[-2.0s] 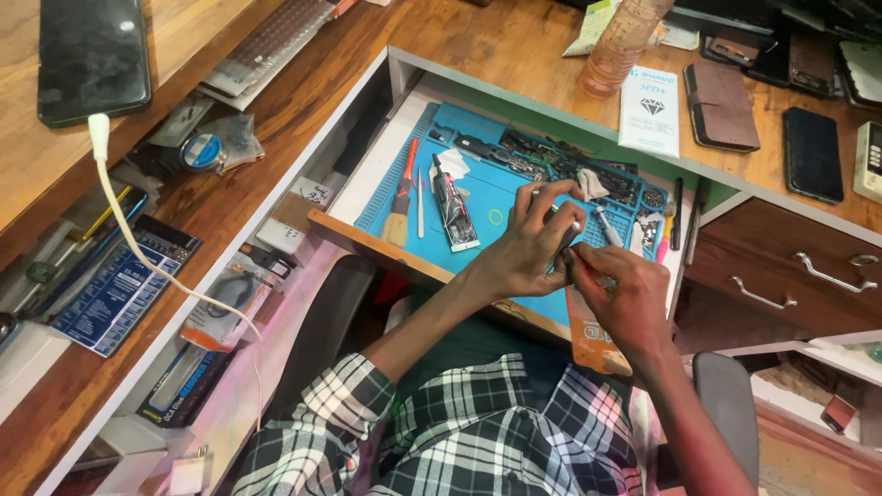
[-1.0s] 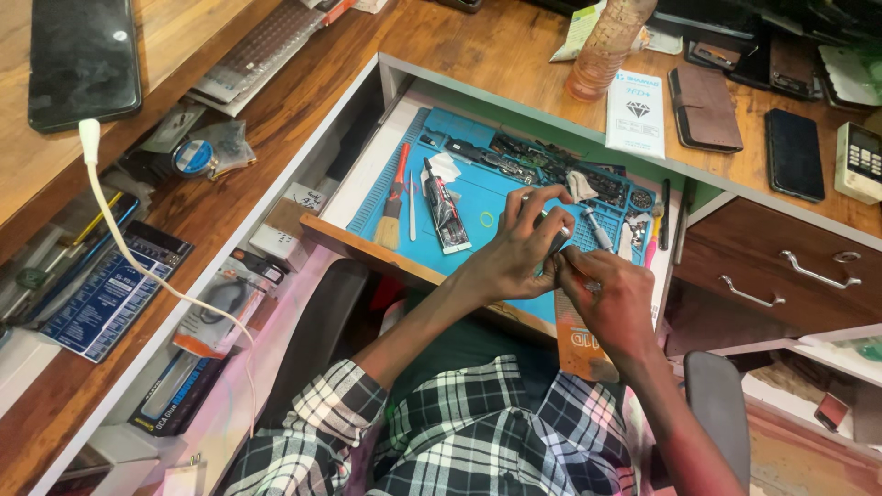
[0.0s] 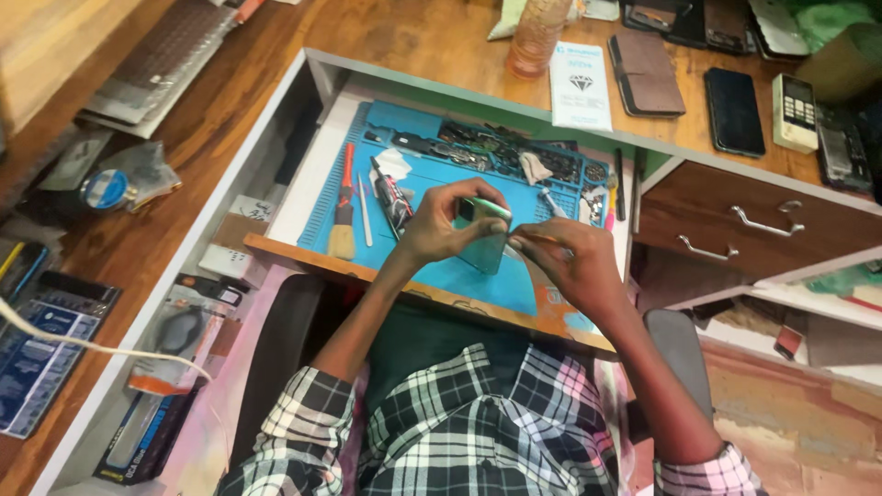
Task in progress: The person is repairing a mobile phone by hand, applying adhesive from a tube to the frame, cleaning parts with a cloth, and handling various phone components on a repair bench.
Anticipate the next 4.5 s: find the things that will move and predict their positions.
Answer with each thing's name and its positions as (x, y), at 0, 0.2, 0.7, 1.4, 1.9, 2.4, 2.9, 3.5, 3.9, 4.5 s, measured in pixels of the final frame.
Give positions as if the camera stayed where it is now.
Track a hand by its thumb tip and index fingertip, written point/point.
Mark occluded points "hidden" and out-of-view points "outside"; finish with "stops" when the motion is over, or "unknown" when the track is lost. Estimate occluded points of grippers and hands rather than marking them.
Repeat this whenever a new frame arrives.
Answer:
iridescent silver smartphone: (485, 237) (486, 231) (480, 219) (473, 212) (474, 212) (473, 214) stops
orange plastic sheet: (551, 289) (548, 280) (532, 258) (522, 246) (522, 247) (522, 251) (525, 255) (533, 257) (528, 256) (526, 259)
left hand: (505, 225)/(503, 209) (514, 205)/(504, 204) (504, 178)/(502, 177) (493, 166)/(488, 165) (495, 165)/(488, 164) (497, 170)/(490, 167) (498, 173)/(491, 172) stops
right hand: (518, 246)/(517, 229) (521, 242)/(522, 227) (510, 212)/(513, 199) (500, 202)/(503, 188) (501, 202)/(506, 188) (501, 204)/(506, 191) (501, 208)/(506, 193) (506, 212)/(509, 195) (505, 208)/(509, 192) (504, 205)/(506, 196)

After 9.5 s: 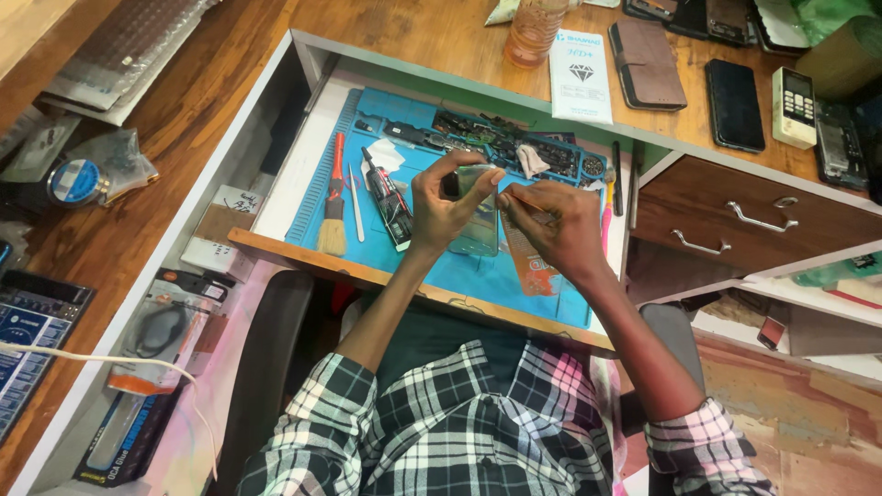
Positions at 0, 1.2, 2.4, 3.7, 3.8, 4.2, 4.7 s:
iridescent silver smartphone: (477, 214) (468, 202) (466, 268) (460, 272) (457, 273) (438, 282) (439, 280)
orange plastic sheet: (529, 254) (540, 216) (569, 278) (558, 273) (554, 277) (536, 278) (525, 277)
clear plastic bottle with orange liquid: (535, 23) (535, 23) (604, 165) (584, 156) (595, 116) (522, 36) (510, 59)
left hand: (499, 177)/(490, 170) (473, 162)/(478, 161) (449, 202)/(481, 179) (441, 213)/(471, 190) (437, 212)/(467, 189) (411, 219)/(446, 191) (390, 213)/(450, 201)
right hand: (503, 203)/(509, 188) (550, 128)/(554, 146) (589, 166)/(586, 138) (554, 189)/(567, 138) (556, 161)/(576, 110) (514, 4)/outside (528, 209)/(517, 219)

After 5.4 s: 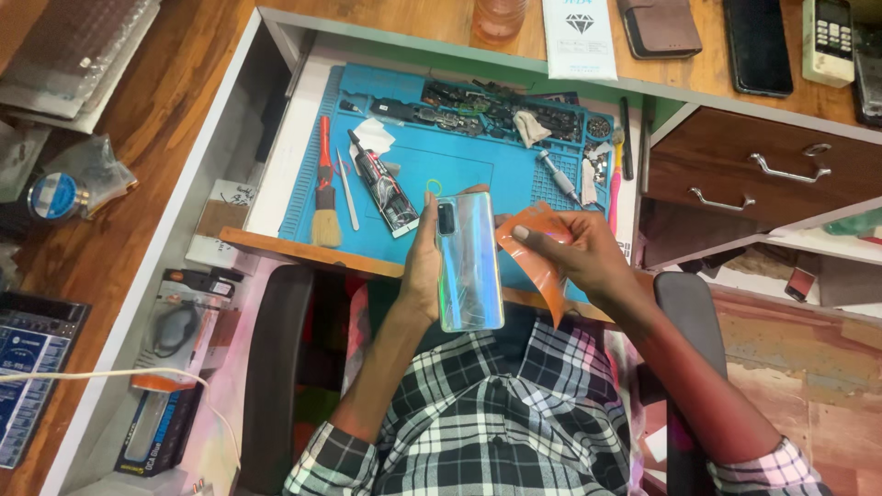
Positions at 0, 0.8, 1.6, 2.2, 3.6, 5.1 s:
iridescent silver smartphone: (469, 262) (472, 269) (472, 267) (471, 271) (470, 270) (500, 180)
orange plastic sheet: (540, 252) (546, 272) (549, 283) (541, 281) (535, 282) (559, 201)
left hand: (425, 195)/(485, 192) (484, 223)/(474, 187) (496, 221)/(481, 202) (499, 226)/(483, 204) (492, 225)/(478, 205) (517, 131)/(506, 119)
right hand: (522, 236)/(513, 239) (522, 252)/(516, 248) (513, 262)/(518, 269) (512, 248)/(515, 263) (505, 251)/(510, 263) (542, 167)/(544, 154)

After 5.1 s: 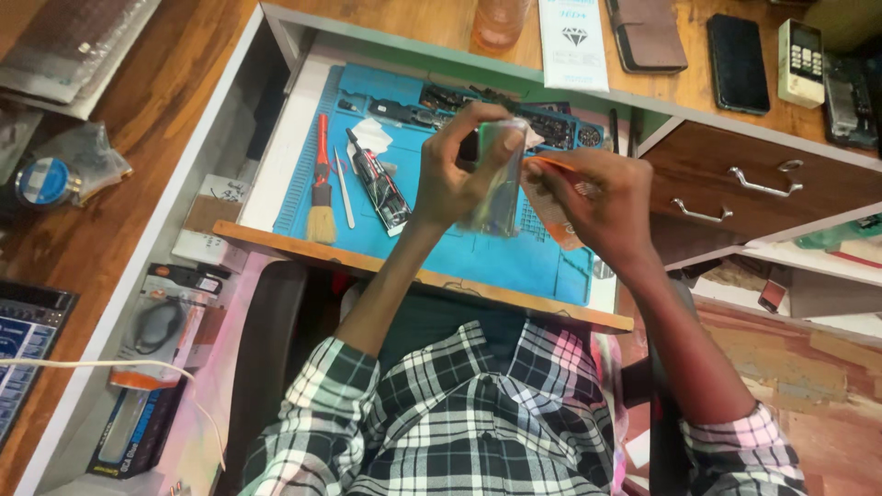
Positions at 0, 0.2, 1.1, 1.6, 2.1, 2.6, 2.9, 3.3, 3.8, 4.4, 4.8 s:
iridescent silver smartphone: (496, 182) (482, 191) (479, 195) (481, 195) (484, 194) (481, 197) (484, 195) (487, 197) (487, 198) (486, 193) (463, 182)
orange plastic sheet: (551, 204) (533, 212) (527, 225) (534, 216) (533, 219) (522, 211) (528, 212) (530, 213) (532, 219) (536, 222) (525, 201)
left hand: (514, 135)/(503, 124) (508, 136)/(495, 139) (499, 150)/(490, 159) (507, 156)/(492, 161) (509, 156)/(494, 160) (507, 151)/(490, 157) (514, 152)/(498, 157) (524, 159)/(502, 161) (525, 156)/(505, 156) (523, 159)/(517, 125) (455, 122)/(465, 121)
right hand: (536, 171)/(538, 159) (518, 183)/(521, 166) (510, 189)/(513, 174) (529, 194)/(520, 167) (532, 188)/(523, 166) (521, 196)/(520, 174) (531, 193)/(527, 171) (536, 186)/(532, 169) (535, 190)/(532, 171) (530, 185)/(530, 176) (530, 6)/outside

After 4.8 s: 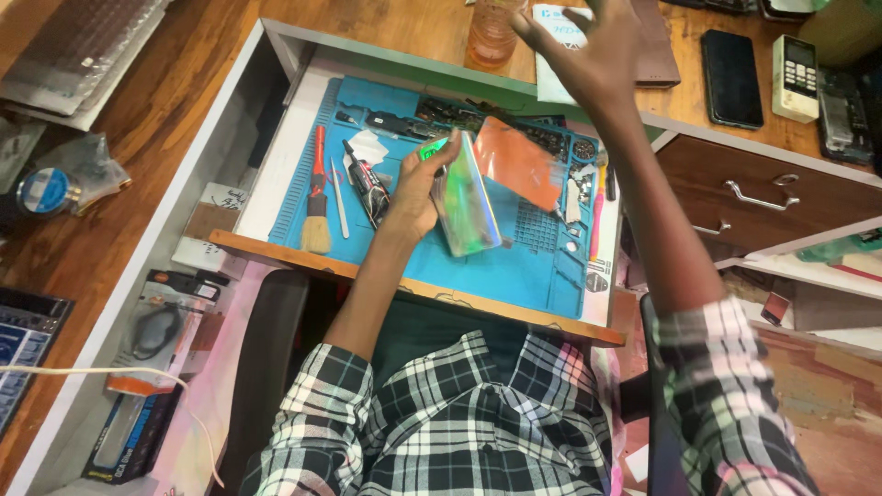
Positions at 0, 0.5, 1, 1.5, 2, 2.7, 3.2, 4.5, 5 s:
iridescent silver smartphone: (462, 194) (470, 187) (460, 212) (481, 216) (468, 216) (464, 226) stops
clear plastic bottle with orange liquid: (495, 29) (587, 33) (585, 75) (516, 16) (499, 33) stops
teal smartphone with black screen: (732, 79) (732, 79) (732, 79) (732, 79) (729, 71) (732, 55) (727, 59) (747, 61) (751, 62)
left hand: (454, 135)/(464, 135) (447, 145)/(457, 143) (470, 175)/(454, 159) (477, 184)/(463, 165) (468, 181)/(452, 166) (463, 182)/(452, 164) (464, 181)/(456, 170) (492, 188)/(492, 176) (488, 189)/(488, 176)
right hand: (527, 25)/outside (548, 45)/outside (573, 78)/(611, 35) (489, 21)/outside (696, 101)/(750, 68) (746, 95)/(754, 90) (741, 100)/(745, 89) (768, 62)/(779, 46) (776, 69)/(784, 55)

